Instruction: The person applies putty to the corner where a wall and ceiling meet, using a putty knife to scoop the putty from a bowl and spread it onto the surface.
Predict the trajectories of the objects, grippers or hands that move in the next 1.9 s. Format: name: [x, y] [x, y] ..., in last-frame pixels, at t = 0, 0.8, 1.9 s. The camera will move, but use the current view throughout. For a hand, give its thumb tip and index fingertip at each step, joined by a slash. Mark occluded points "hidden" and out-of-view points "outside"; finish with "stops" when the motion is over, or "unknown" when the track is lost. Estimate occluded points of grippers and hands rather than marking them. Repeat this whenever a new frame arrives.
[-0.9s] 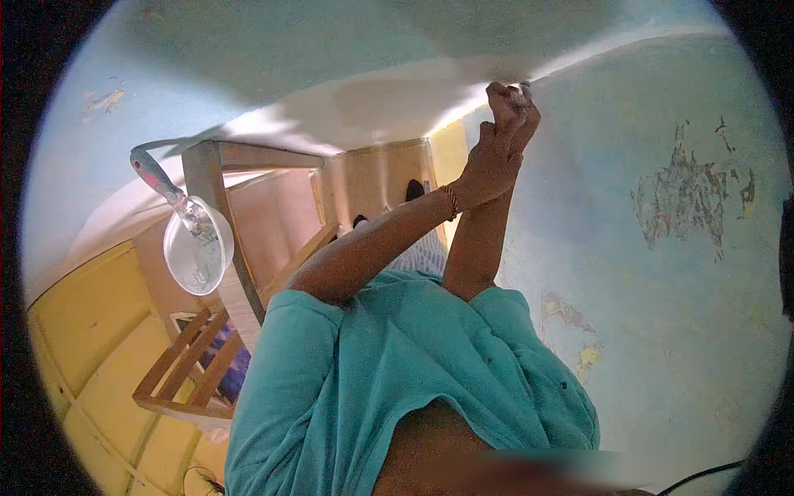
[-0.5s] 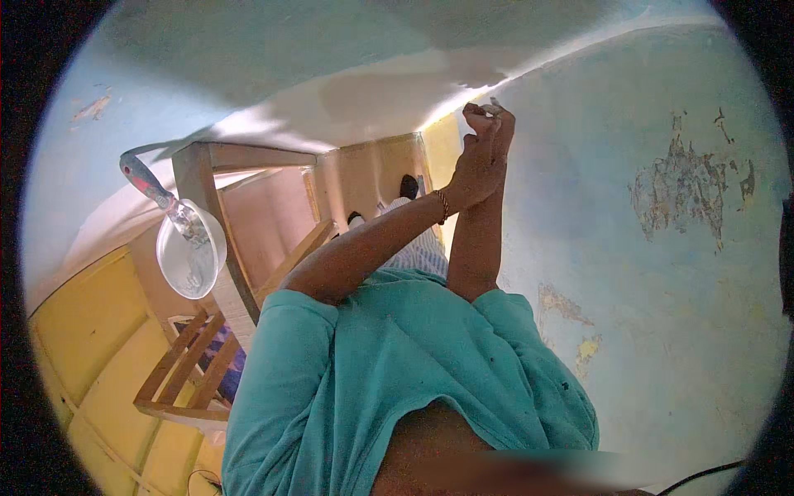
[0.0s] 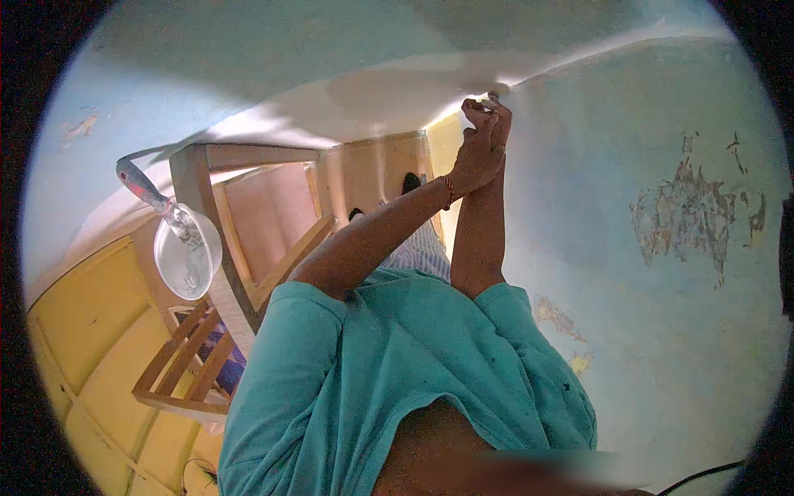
small putty-covered scraper: [490, 102] [508, 100] [494, 90]
left hand: [487, 133]/[488, 118] [490, 137]/[495, 118] [496, 154]/[492, 114]
right hand: [478, 101]/[477, 106] [503, 100]/[507, 82] [488, 103]/[496, 90]

